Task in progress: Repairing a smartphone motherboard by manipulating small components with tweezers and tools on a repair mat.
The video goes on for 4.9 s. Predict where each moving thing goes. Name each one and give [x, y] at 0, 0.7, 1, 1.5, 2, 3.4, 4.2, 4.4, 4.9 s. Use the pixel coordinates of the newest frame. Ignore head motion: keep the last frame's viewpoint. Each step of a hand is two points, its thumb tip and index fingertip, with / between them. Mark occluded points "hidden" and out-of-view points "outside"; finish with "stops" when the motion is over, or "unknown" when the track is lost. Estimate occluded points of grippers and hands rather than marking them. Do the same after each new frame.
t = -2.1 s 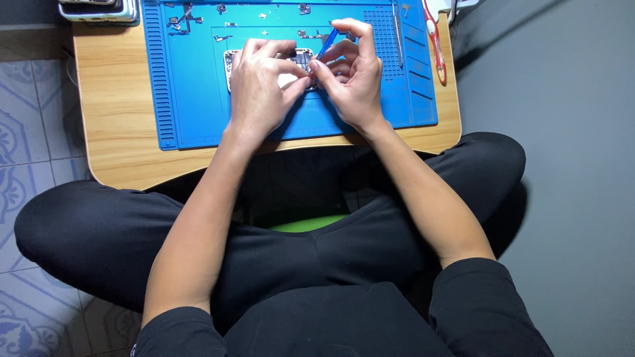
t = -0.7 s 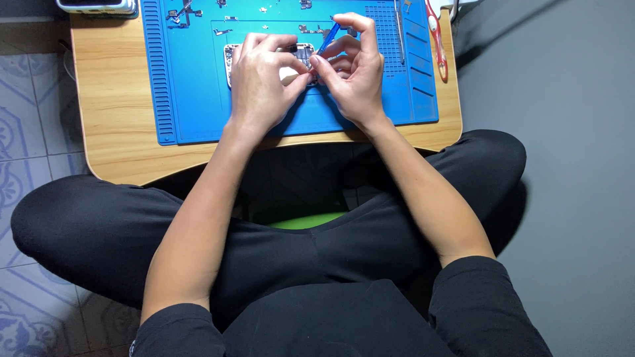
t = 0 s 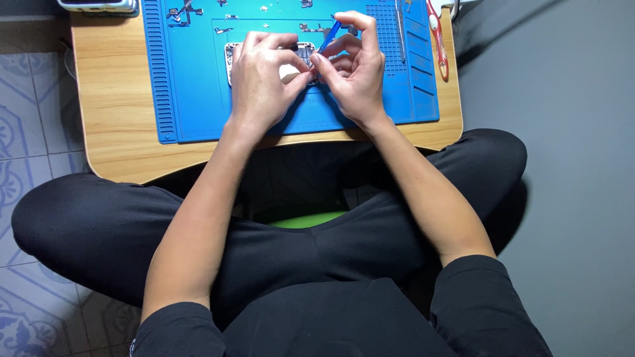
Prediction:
blue precision screwdriver: [328, 39] [330, 37] [330, 37] [330, 36] [331, 36] [331, 35] [333, 34] [332, 34] [342, 30]
left hand: [308, 72]/[302, 73] [309, 72]/[303, 74] [308, 71]/[303, 73] [308, 72]/[303, 74] [309, 71]/[303, 72] [311, 68]/[303, 71] [310, 68]/[303, 71] [309, 69]/[303, 71] [311, 72]/[304, 60]
right hand: [312, 57]/[339, 15] [314, 55]/[341, 14] [314, 55]/[342, 14] [314, 55]/[342, 14] [314, 55]/[342, 15] [316, 52]/[343, 12] [316, 53]/[344, 12] [315, 53]/[343, 12] [324, 44]/[354, 7]

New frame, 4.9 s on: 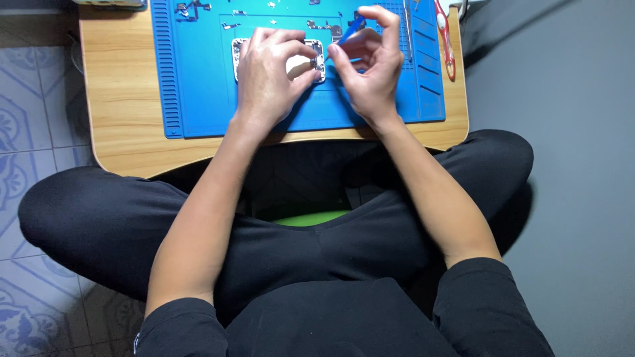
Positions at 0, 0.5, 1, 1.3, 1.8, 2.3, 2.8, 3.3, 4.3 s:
blue precision screwdriver: [349, 32] [342, 36] [337, 38] [337, 38] [333, 40] [335, 38] [330, 44] stops
right hand: [330, 46]/[362, 10] [328, 51]/[351, 15] [325, 52]/[346, 17] [324, 53]/[344, 19] [322, 54]/[339, 22] [325, 44]/[338, 20] [328, 35]/[329, 23] [326, 34]/[328, 31] [331, 38]/[322, 21]

